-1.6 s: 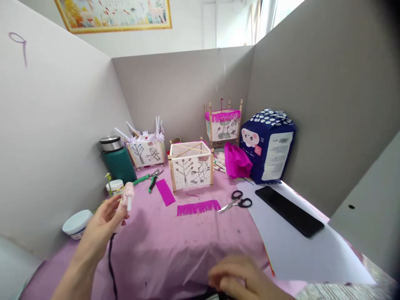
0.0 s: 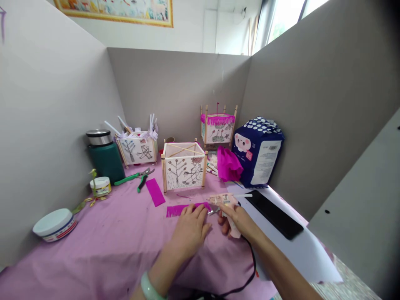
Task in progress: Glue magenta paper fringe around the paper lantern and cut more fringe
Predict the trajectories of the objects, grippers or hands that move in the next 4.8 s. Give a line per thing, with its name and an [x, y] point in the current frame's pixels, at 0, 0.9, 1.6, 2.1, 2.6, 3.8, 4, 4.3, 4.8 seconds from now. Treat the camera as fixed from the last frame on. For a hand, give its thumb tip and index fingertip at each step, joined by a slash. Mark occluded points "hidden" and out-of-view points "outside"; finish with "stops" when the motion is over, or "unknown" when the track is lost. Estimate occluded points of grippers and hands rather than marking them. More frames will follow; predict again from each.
pale pink hot glue gun: [227, 203] [224, 204] [224, 204] [224, 203] hidden [184, 202] [180, 203] stops
magenta paper fringe strip: [187, 208] [186, 208] [185, 208] [186, 208] [186, 208] [178, 212] stops
left hand: [210, 224]/[209, 210] [211, 224]/[210, 210] [210, 224]/[209, 209] [210, 224]/[210, 210] [210, 224]/[210, 209] [177, 226]/[177, 215] stops

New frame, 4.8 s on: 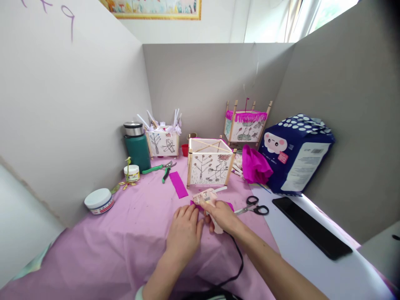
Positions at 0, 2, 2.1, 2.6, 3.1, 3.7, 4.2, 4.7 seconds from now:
pale pink hot glue gun: [208, 197] [146, 194] stops
magenta paper fringe strip: [201, 209] [210, 205] [210, 205] [221, 203] [219, 197] [214, 175] [207, 181] [213, 173]
left hand: [201, 219]/[201, 210] [146, 202]/[140, 203] [151, 200]/[145, 198] [221, 208]/[219, 202] [215, 196]/[217, 198] [222, 167]/[217, 168] [212, 170]/[209, 170] [212, 160]/[209, 163]
right hand: [200, 199]/[205, 218] [237, 206]/[237, 210] [234, 206]/[236, 211] [233, 201]/[232, 205] [228, 200]/[225, 201] [237, 195]/[221, 208] [221, 194]/[220, 202] [233, 173]/[229, 176]

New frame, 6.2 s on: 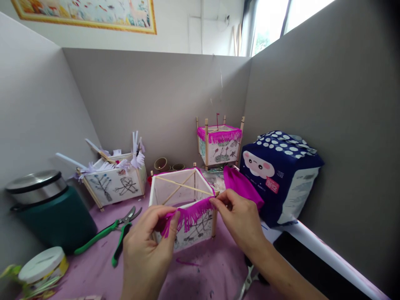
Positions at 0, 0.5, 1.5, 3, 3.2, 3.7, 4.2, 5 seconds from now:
magenta paper fringe strip: [191, 213] [190, 213] [190, 214] [167, 225] [171, 227] [170, 226] [169, 225] [205, 204]
left hand: [178, 216]/[177, 215] [176, 217]/[174, 216] [174, 217]/[171, 217] [170, 220]/[171, 220] [171, 226]/[170, 226] [155, 222]/[146, 220] stops
right hand: [213, 197]/[218, 203] [211, 196]/[216, 192] [215, 197]/[213, 198] [166, 217]/[165, 225] [163, 216]/[163, 223] [161, 214]/[158, 220] [163, 212]/[158, 216] [160, 221]/[152, 220]

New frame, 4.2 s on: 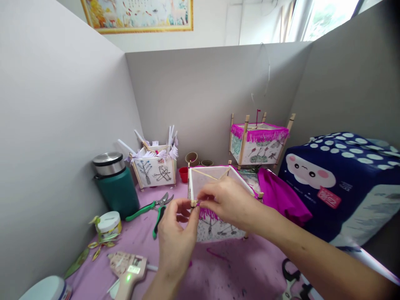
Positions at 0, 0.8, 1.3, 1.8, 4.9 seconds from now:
magenta paper fringe strip: [211, 214] [249, 202] [226, 210] [228, 207] [234, 207]
left hand: [199, 206]/[192, 204] [196, 207]/[190, 204] [202, 226]/[211, 216] [212, 205]/[218, 203] [222, 203]/[225, 203]
right hand: [204, 201]/[200, 203] [204, 208]/[196, 206] [256, 212]/[244, 202] [244, 199]/[237, 198] unknown

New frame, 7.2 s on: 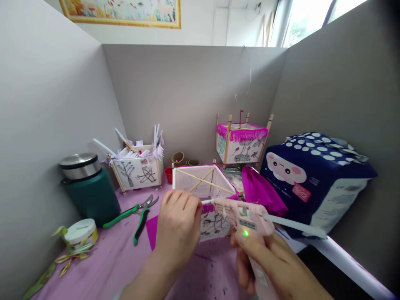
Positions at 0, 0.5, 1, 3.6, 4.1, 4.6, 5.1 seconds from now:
pale pink hot glue gun: [247, 222] [251, 220] [258, 222] [195, 284] [195, 284] [195, 284] hidden
magenta paper fringe strip: [208, 208] [209, 208] [210, 208] [214, 207] [211, 206] [210, 206] [216, 204]
left hand: [198, 204]/[201, 213] [198, 204]/[201, 213] [198, 204]/[200, 212] [198, 204]/[201, 208] [198, 202]/[200, 209] [199, 201]/[201, 204] [207, 215]/[219, 208]
right hand: [233, 226]/[243, 286] [239, 225]/[249, 280] [243, 227]/[252, 283] [221, 283]/[224, 278] [224, 199]/[221, 202] [223, 197]/[222, 199] [222, 197]/[220, 198]

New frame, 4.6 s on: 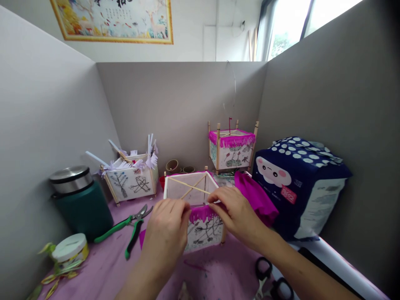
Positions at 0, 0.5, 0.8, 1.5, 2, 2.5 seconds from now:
magenta paper fringe strip: [199, 213] [204, 211] [206, 212] [168, 218] [164, 224] [204, 215]
left hand: [188, 209]/[190, 212] [193, 223]/[205, 215] [199, 224]/[206, 210] [197, 227]/[203, 211] [197, 228]/[203, 210] [197, 233]/[206, 212]
right hand: [212, 203]/[210, 206] [211, 203]/[209, 205] [210, 202]/[208, 204] [204, 233]/[201, 210] [203, 232]/[200, 208] [211, 233]/[208, 208]

